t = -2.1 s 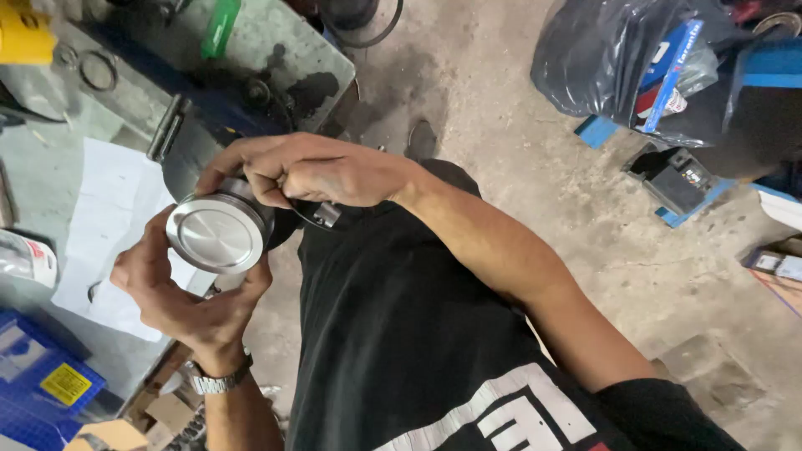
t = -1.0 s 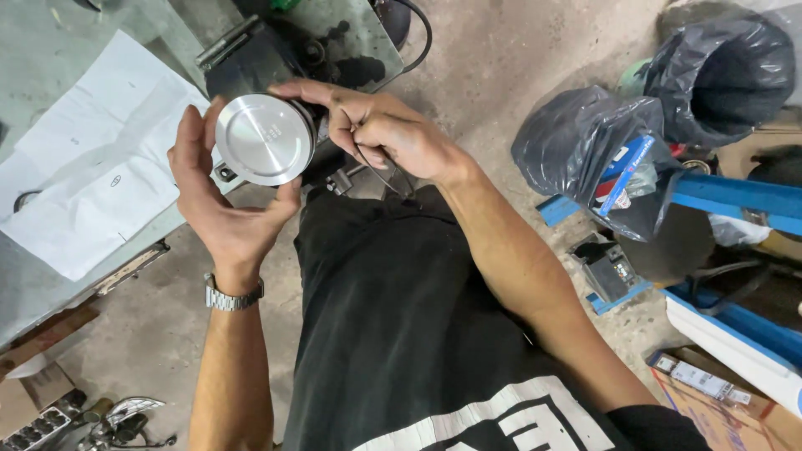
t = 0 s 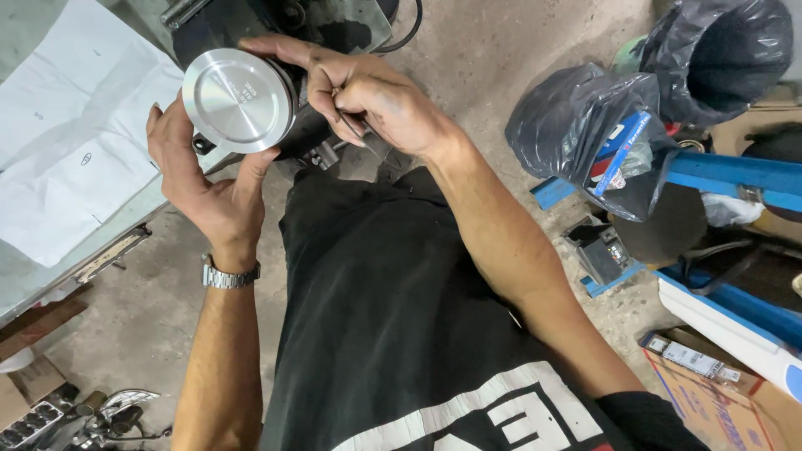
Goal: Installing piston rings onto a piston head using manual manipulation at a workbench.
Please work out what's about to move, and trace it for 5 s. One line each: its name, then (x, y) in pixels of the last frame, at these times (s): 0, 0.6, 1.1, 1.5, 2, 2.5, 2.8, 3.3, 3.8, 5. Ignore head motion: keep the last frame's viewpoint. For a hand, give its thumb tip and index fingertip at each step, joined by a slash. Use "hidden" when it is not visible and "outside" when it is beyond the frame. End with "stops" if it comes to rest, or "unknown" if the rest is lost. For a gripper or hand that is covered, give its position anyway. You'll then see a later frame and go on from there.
thin dark piston ring: (371, 142) (376, 140) (374, 147) (280, 204) (225, 187) (229, 140) (249, 162) (248, 199) (258, 191) (298, 177)
left hand: (275, 148)/(190, 101) (278, 150)/(191, 103) (273, 179)/(156, 81) (255, 226)/(254, 202) (186, 165)/(189, 143) (224, 107)/(241, 101) (202, 143)/(232, 114) (218, 171)/(221, 175) (237, 154)/(227, 176) (300, 152)/(343, 119)
right hand: (337, 107)/(346, 126) (344, 110)/(367, 128) (355, 96)/(358, 124) (304, 205)/(293, 194) (257, 224)/(271, 208) (252, 188)/(258, 181) (260, 205)/(259, 203) (272, 185)/(276, 183) (292, 178)/(295, 179) (360, 132)/(335, 140)

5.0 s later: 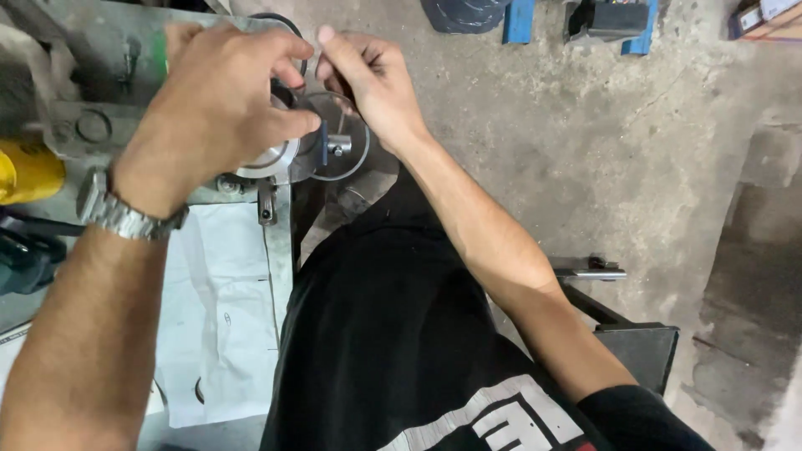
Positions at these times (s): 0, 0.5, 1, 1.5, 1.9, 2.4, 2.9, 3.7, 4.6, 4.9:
thin dark piston ring: (328, 135) (284, 114) (269, 115) (263, 120) (254, 124) (245, 126) (248, 127) (249, 131) hidden hidden
left hand: (312, 118)/(310, 64) (260, 118)/(274, 61) (235, 152)/(236, 131) (236, 163)/(235, 145) (242, 165)/(219, 143) (245, 174)/(215, 128) (235, 177)/(207, 151) (248, 177)/(205, 162) (290, 168)/(209, 168) (259, 176)/(177, 158)
right hand: (325, 36)/(320, 81) (328, 145)/(330, 89) (305, 156)/(304, 79) (303, 154)/(286, 81) (305, 149)/(262, 78) (295, 155)/(254, 77) (299, 156)/(255, 79) (298, 161)/(253, 80) (292, 156)/(251, 81) (288, 154)/(252, 79)

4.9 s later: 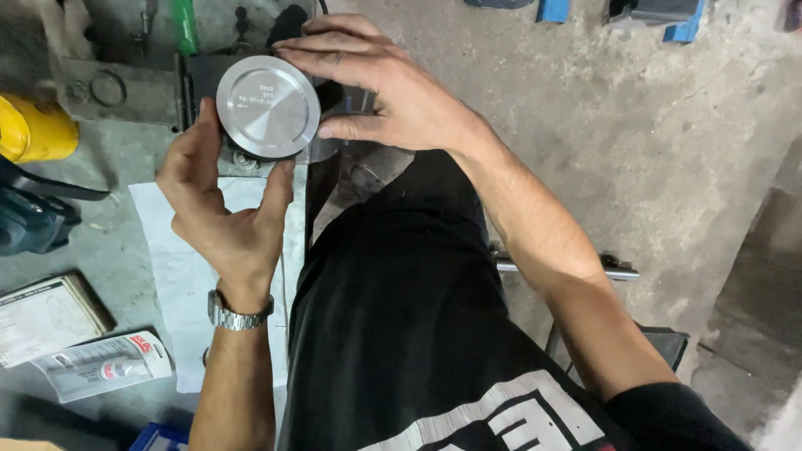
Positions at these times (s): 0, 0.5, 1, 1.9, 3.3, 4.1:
left hand: (283, 159)/(199, 136) (285, 155)/(190, 126) (284, 159)/(187, 127) (285, 150)/(193, 117) (463, 293)/(473, 291) (214, 368)/(201, 363)
right hand: (316, 137)/(282, 52) (312, 138)/(279, 61) (313, 142)/(281, 66) (310, 140)/(282, 62) (430, 150)/(447, 143) (227, 311)/(221, 314)

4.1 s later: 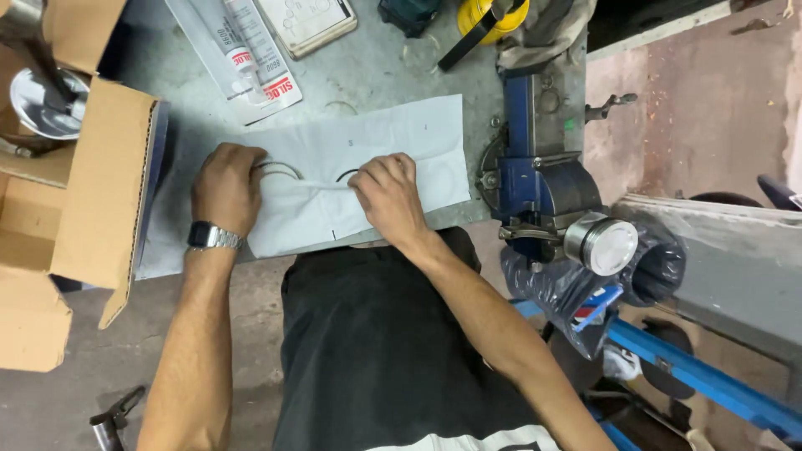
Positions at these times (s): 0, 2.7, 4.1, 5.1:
right hand: (356, 185)/(352, 181) (455, 374)/(434, 357) (512, 337)/(507, 339) (497, 319)/(490, 320)

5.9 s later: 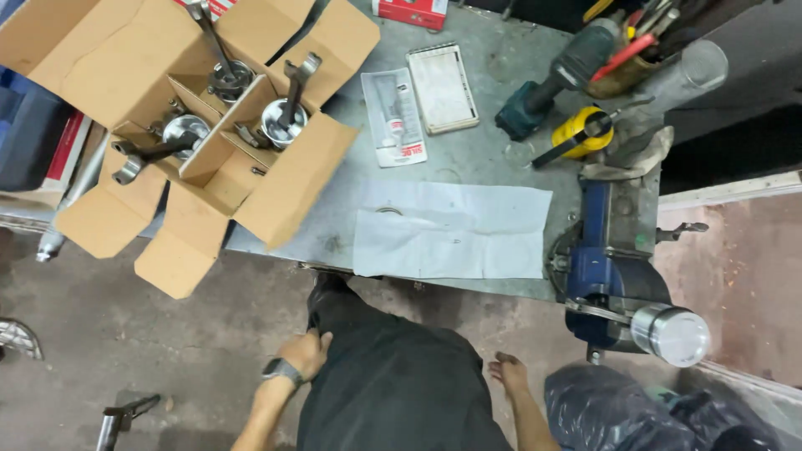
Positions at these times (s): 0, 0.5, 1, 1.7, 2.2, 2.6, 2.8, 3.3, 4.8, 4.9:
silver piston with connecting rod: (286, 115) (296, 114) (330, 139) (511, 396) (563, 431) (559, 421) (565, 418) (531, 436) (582, 371) (595, 373)
left hand: (337, 337)/(321, 343) (295, 121)/(277, 111) (359, 233)/(364, 235) (515, 360)/(532, 346) (594, 442)/(618, 405) (584, 429)/(612, 396) (576, 425)/(608, 391) (555, 446)/(596, 390) (598, 431)/(615, 372) (598, 427)/(612, 365)
right hand: (498, 357)/(495, 354) (392, 292)/(395, 298) (376, 247)/(347, 210) (507, 398)/(500, 373) (518, 418)/(498, 386) (510, 440)/(490, 396) outside/(500, 404) outside/(517, 395) (535, 370)/(532, 334) (548, 378)/(545, 339)

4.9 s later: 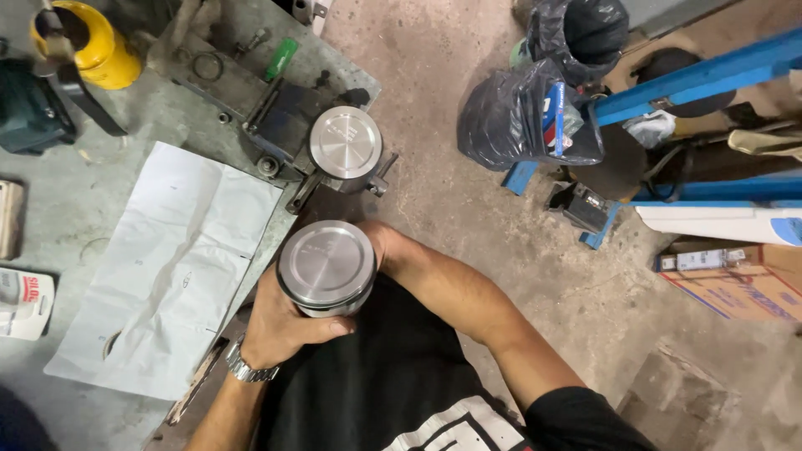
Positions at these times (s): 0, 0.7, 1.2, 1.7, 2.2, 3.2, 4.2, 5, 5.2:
silver piston with connecting rod: (326, 267) (299, 277) (306, 276) (296, 286) (273, 308) outside hidden hidden hidden
white paper ring sleeve: (165, 271) (165, 271) (165, 271) (165, 271) (165, 271) (165, 271) (165, 271) (192, 274) (189, 277)
left hand: (352, 325)/(331, 237) (329, 326)/(312, 269) (338, 329)/(309, 257) (329, 335)/(298, 262) (313, 356)/(279, 279) outside unknown
right hand: (324, 302)/(297, 269) (343, 295)/(338, 256) (333, 189)/(396, 97) (331, 184)/(392, 103) (325, 181)/(390, 114) (278, 262)/(301, 239) (181, 273)/(182, 272) (255, 252)/(256, 223) (257, 251)/(254, 229)

